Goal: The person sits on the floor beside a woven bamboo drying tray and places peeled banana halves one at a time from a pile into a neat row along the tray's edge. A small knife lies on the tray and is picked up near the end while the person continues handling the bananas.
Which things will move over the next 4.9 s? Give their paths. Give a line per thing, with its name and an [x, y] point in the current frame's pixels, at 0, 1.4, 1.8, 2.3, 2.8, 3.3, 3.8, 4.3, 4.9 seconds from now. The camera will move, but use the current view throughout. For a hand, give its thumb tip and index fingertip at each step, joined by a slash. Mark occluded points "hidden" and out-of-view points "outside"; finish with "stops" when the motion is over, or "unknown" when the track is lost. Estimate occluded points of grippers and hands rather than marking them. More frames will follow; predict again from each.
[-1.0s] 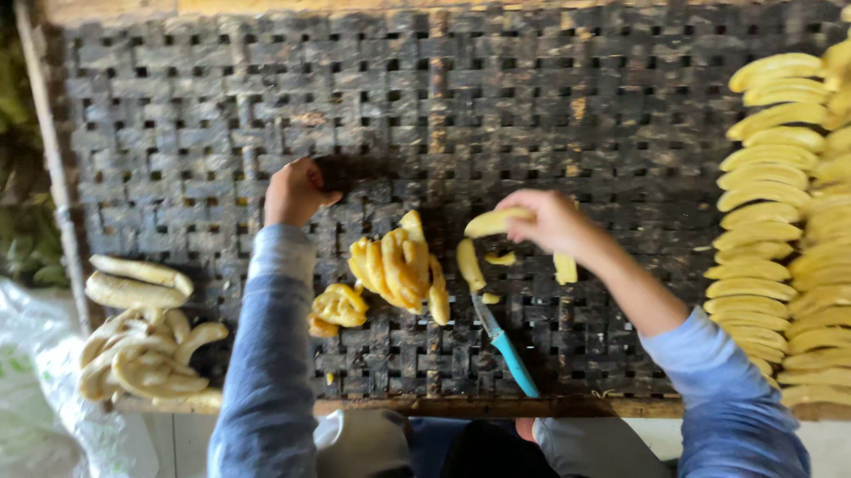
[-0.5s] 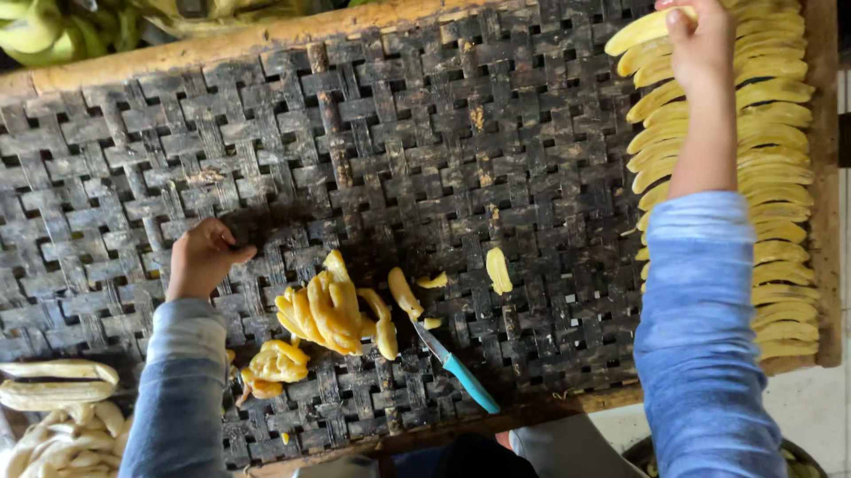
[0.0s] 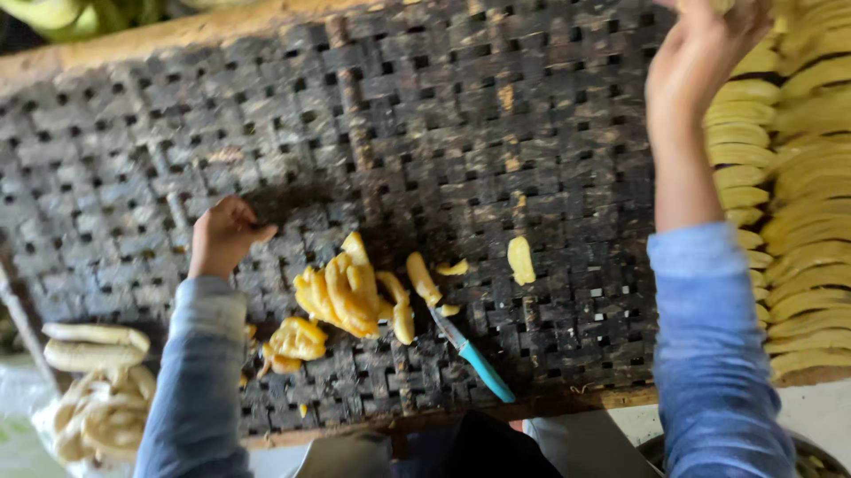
yellow banana half: hidden hidden [377, 312] [341, 309] outside outside outside stops
clump of yellow banana slices: [354, 279] [369, 296] [399, 258] stops
left hand: [278, 227]/[254, 218] [271, 231]/[243, 224] [275, 229]/[248, 221] [277, 227]/[251, 218] [278, 224]/[253, 215] [276, 225]/[251, 217] [276, 225]/[248, 217] [261, 230]/[240, 219] [204, 218]/[209, 213]

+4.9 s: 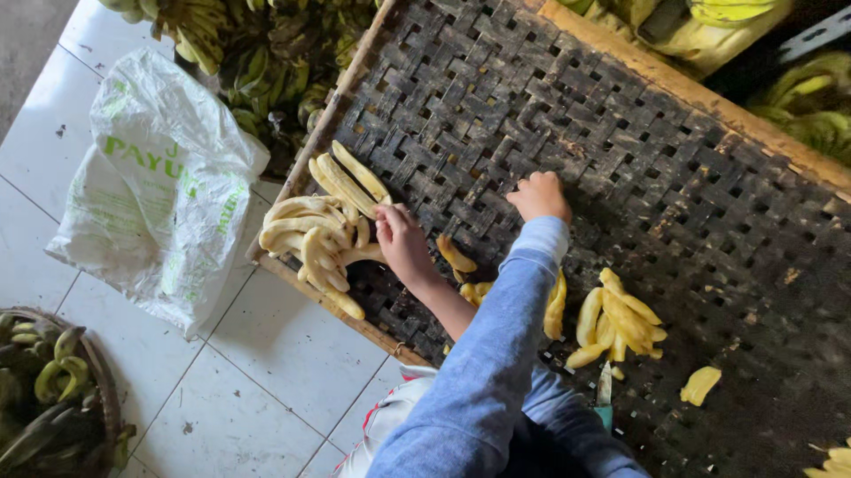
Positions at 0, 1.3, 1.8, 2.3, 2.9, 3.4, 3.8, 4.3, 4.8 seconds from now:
pale peeled banana half: [314, 252] [330, 271] [764, 338] outside outside outside stops
left hand: [550, 181]/[551, 179] [548, 187]/[547, 183] [547, 189]/[547, 187] [563, 211]/[559, 188] [558, 214]/[554, 193] [554, 202]/[553, 192] [564, 212]/[558, 177] [609, 218]/[602, 207] [601, 473]/[596, 427]
right hand: [373, 209]/[368, 194] [343, 278]/[334, 259] [774, 359]/[777, 336] outside outside outside outside outside [586, 450]/[611, 448]

